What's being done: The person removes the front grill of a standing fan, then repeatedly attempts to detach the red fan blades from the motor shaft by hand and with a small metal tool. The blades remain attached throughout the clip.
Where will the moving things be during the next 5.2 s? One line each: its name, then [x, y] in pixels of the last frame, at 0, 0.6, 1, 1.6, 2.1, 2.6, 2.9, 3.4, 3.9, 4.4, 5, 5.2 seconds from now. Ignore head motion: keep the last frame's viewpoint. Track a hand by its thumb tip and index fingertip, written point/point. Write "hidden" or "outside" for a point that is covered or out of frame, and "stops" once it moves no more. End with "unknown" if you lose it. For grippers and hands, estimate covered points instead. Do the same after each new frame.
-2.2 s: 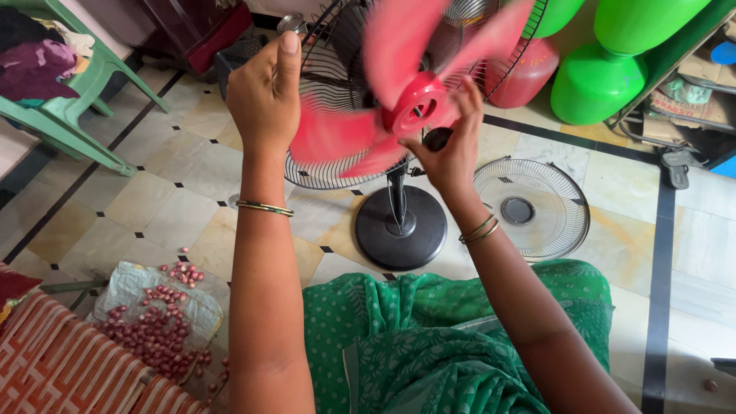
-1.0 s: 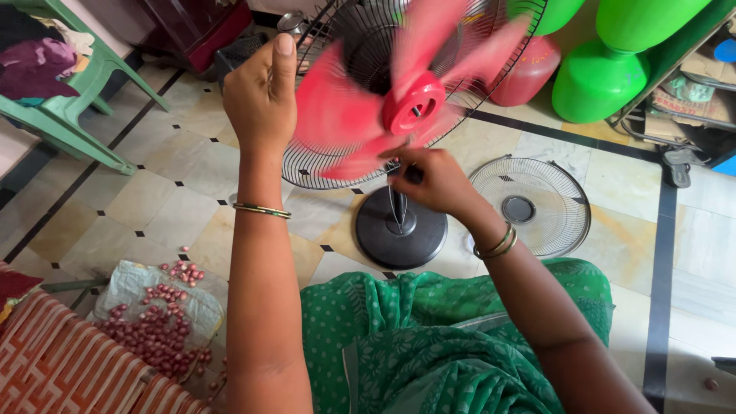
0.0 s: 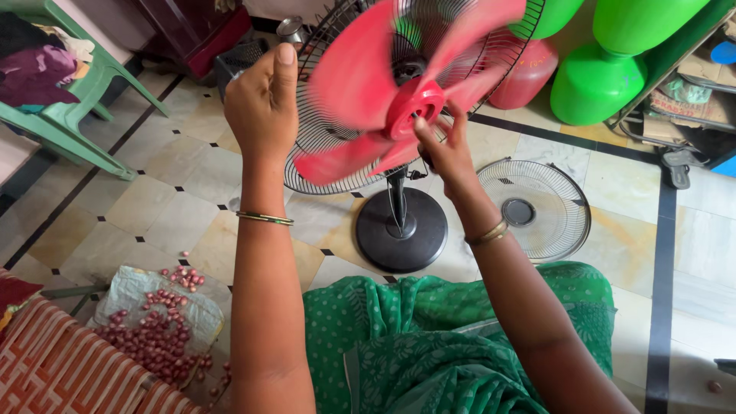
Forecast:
red fan blades: [415, 108] [409, 108] [409, 104] [415, 106] [414, 112] [436, 105] [456, 85] stops
black standing fan with rear wire grill: [391, 80] [390, 83] [390, 83] [394, 82] [391, 86] [394, 89] [404, 77] [387, 65] [390, 61] [388, 60] [379, 63] [379, 63]
small black round fan cap: [428, 147] [411, 133] [414, 131] [418, 134] [418, 140] [445, 132] [465, 125] [475, 117] [472, 122] stops
thin metal tool: hidden hidden hidden hidden hidden [340, 115] [403, 157] [387, 167] [374, 173] [372, 173] stops
left hand: [285, 48]/[289, 85] [284, 47]/[296, 58] [286, 49]/[295, 68] [282, 44]/[292, 69] [279, 47]/[288, 76] [368, 94]/[344, 76] [414, 145]/[382, 94] [430, 157]/[382, 80] [414, 162]/[376, 89] stops
right hand: [417, 124]/[451, 98] [383, 139]/[426, 70] [381, 141]/[437, 74] [388, 138]/[442, 85] [383, 143]/[443, 92] [411, 140]/[463, 83] [437, 144]/[467, 67] [451, 140]/[468, 60] [450, 145]/[473, 65] [448, 144]/[472, 62] [441, 140]/[462, 68] [441, 142]/[463, 68]

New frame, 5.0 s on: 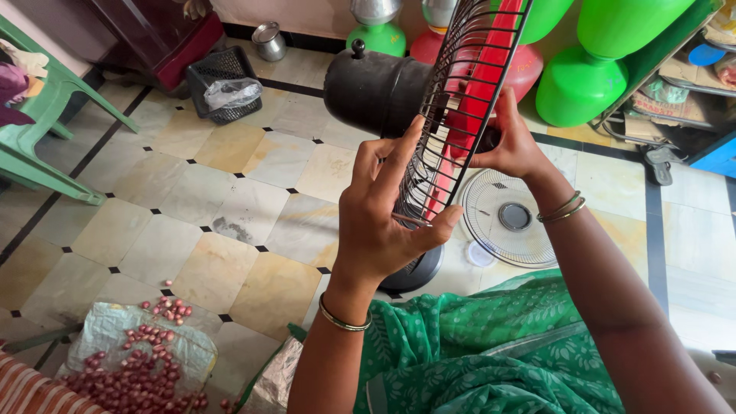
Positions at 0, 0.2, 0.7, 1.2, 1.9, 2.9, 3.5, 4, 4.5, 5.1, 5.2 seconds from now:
red fan blades: [474, 103] [474, 104] [472, 111] [455, 110] [469, 126] [473, 115] [494, 123] [455, 118] [467, 126] [456, 125] [455, 127]
black standing fan with rear wire grill: [435, 100] [435, 101] [447, 110] [515, 138] [557, 135] [557, 135] [557, 135] [517, 119] [493, 119] [501, 118] [500, 121]
small black round fan cap: [486, 140] [488, 139] [486, 144] [495, 142] hidden hidden [509, 134] [470, 150] [502, 160] [469, 159] [477, 159]
thin metal tool: [411, 220] [411, 220] [400, 216] [432, 155] [473, 78] [423, 182] [461, 223] [448, 156] [425, 43] [433, 41] [436, 40]
left hand: [462, 208]/[414, 126] [462, 210]/[415, 125] [440, 202]/[406, 123] [528, 188]/[525, 174] [489, 74]/[448, 87] [436, 164]/[426, 177] [488, 211]/[482, 212] [535, 21]/[456, 2] [488, 28]/[435, 48] [495, 34]/[453, 16] [496, 37]/[453, 14]
right hand: [459, 162]/[480, 87] [459, 164]/[482, 86] [457, 168]/[489, 86] [474, 127]/[475, 128] [465, 132]/[474, 129] [477, 123]/[481, 122] [492, 112]/[491, 118] [436, 154]/[476, 93] [468, 160]/[483, 141] [438, 170]/[487, 96] [447, 169]/[481, 109]

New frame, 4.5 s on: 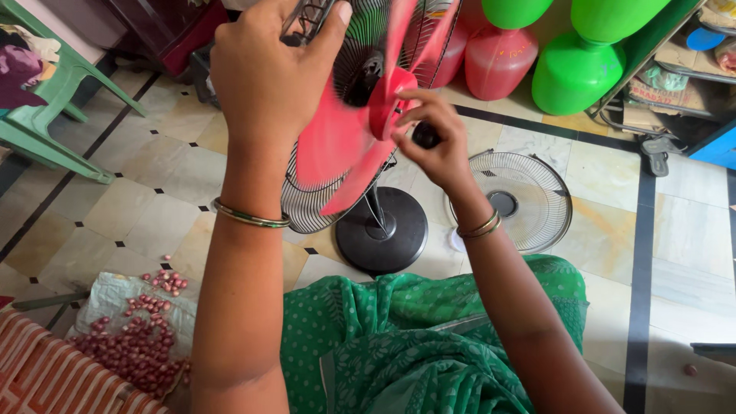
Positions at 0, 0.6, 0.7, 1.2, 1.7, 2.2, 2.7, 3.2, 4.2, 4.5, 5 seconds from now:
small black round fan cap: [425, 136] [403, 136] [408, 136] [411, 139] [436, 134] [446, 123] [454, 121] [449, 121] [449, 120] [437, 135] [447, 136]
left hand: [343, 4]/[308, 23] [339, 8]/outside [337, 11]/outside [338, 13]/outside [342, 11]/[314, 1] [341, 14]/[312, 4] [339, 20]/outside [342, 17]/outside [348, 21]/outside [350, 15]/outside [348, 13]/[316, 1]
right hand: [396, 136]/[404, 117] [374, 146]/[417, 76] [384, 146]/[407, 87] [416, 93]/[411, 83] [451, 92]/[428, 95] [464, 83]/[434, 98] [468, 80]/[439, 99] [462, 84]/[428, 95] [463, 83]/[434, 88] [447, 94]/[425, 99] [460, 92]/[432, 94]

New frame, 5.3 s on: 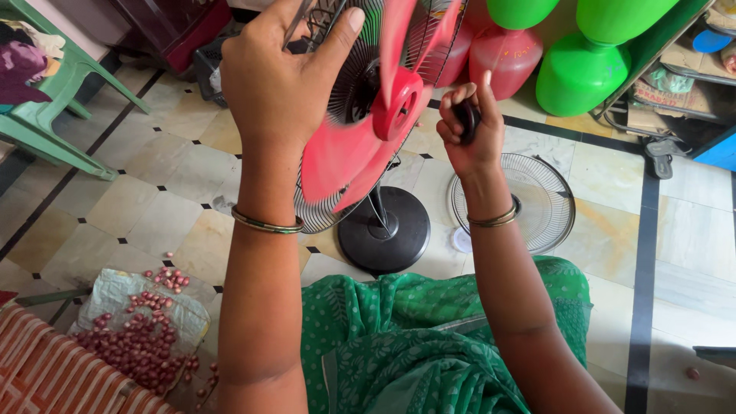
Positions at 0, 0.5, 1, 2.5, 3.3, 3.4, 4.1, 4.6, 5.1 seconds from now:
small black round fan cap: [465, 120] [423, 133] [413, 131] [407, 142] [412, 139] [410, 133] [435, 132] [444, 153] [437, 132]
thin metal tool: [296, 20] [299, 20] [293, 21] [297, 27] [299, 21] [293, 23] [291, 22] [281, 27] [278, 29]
left hand: [353, 13]/[318, 17] [358, 11]/outside [351, 13]/outside [349, 21]/outside [348, 19]/outside [345, 21]/outside [346, 18]/outside [336, 22]/outside [335, 22]/outside
right hand: [491, 70]/[457, 90] [393, 135]/[428, 73] [375, 139]/[426, 69] [394, 144]/[398, 101] [387, 121]/[425, 82] [381, 132]/[423, 80] [421, 109]/[449, 76] [431, 129]/[418, 123] [437, 98]/[418, 99]

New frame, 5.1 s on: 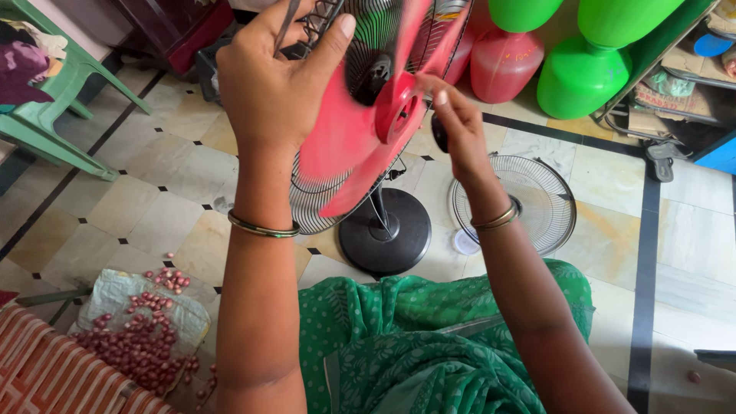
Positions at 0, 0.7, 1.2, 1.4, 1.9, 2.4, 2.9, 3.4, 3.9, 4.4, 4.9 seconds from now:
red fan blades: [397, 108] [398, 109] [393, 106] [396, 107] [396, 108] [396, 108] [396, 110] [395, 107] [416, 97] [428, 57] [442, 44]
black standing fan with rear wire grill: [369, 92] [369, 94] [358, 92] [359, 93] [363, 94] [361, 94] [363, 96] [359, 100] [337, 86] [331, 68] [324, 67]
small black round fan cap: [440, 132] [446, 142] [435, 133] [461, 123] [449, 140] [455, 127] [427, 147] [413, 161] [433, 150] [437, 132] [428, 145]
thin metal tool: [286, 25] [284, 31] [282, 30] [283, 33] [284, 35] [280, 35] [284, 35] [295, 37] [322, 30] [348, 23] hidden
left hand: [344, 19]/outside [346, 20]/outside [340, 18]/[310, 2] [347, 13]/[310, 25] [342, 24]/[316, 12] [345, 17]/[315, 27] [346, 17]/[320, 3] [351, 27]/[318, 10] [389, 33]/[360, 16] [386, 40]/outside [396, 26]/[364, 8]
right hand: [441, 98]/[422, 99] [449, 103]/[419, 130] [462, 93]/[419, 101] [491, 85]/[442, 103] [475, 91]/[438, 128] [471, 85]/[432, 93] [418, 117]/[428, 81] [385, 163]/[388, 142] [405, 151]/[447, 85] [417, 126]/[431, 70] [418, 74]/[420, 65]

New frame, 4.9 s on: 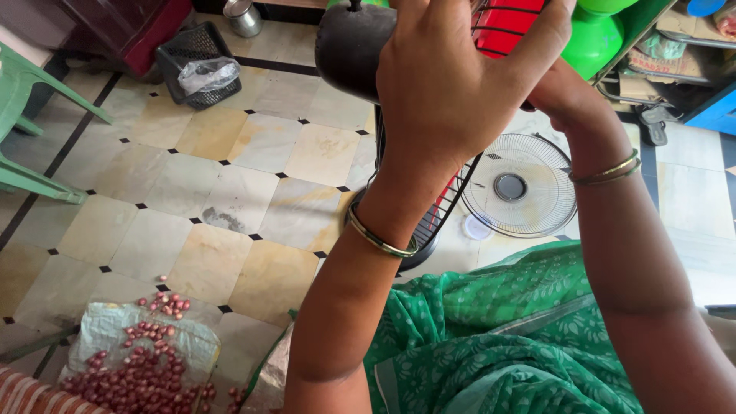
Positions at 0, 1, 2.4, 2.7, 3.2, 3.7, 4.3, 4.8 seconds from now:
red fan blades: [512, 29] [473, 102] [434, 102] [437, 98] [423, 96] [430, 109] stops
black standing fan with rear wire grill: [437, 69] [467, 95] [441, 88] [440, 81] [443, 77] [455, 89] [471, 94] [474, 100]
small black round fan cap: [491, 141] [470, 171] [477, 130] [456, 136] [436, 119] [451, 174] [470, 157] [473, 151]
thin metal tool: hidden hidden [279, 25] [285, 11] [290, 6] [300, 39] [325, 39] [331, 47]
left hand: [559, 15]/outside [540, 47]/outside [360, 34]/outside [361, 39]/outside [366, 36]/outside [369, 65]/outside [395, 67]/outside [400, 74]/[398, 17]
right hand: [485, 64]/[479, 53] [449, 167]/[462, 123] [439, 130]/[472, 81] [408, 152]/[472, 65] [404, 116]/[453, 89] [425, 183]/[427, 149] [457, 160]/[445, 126] [459, 152]/[441, 122]

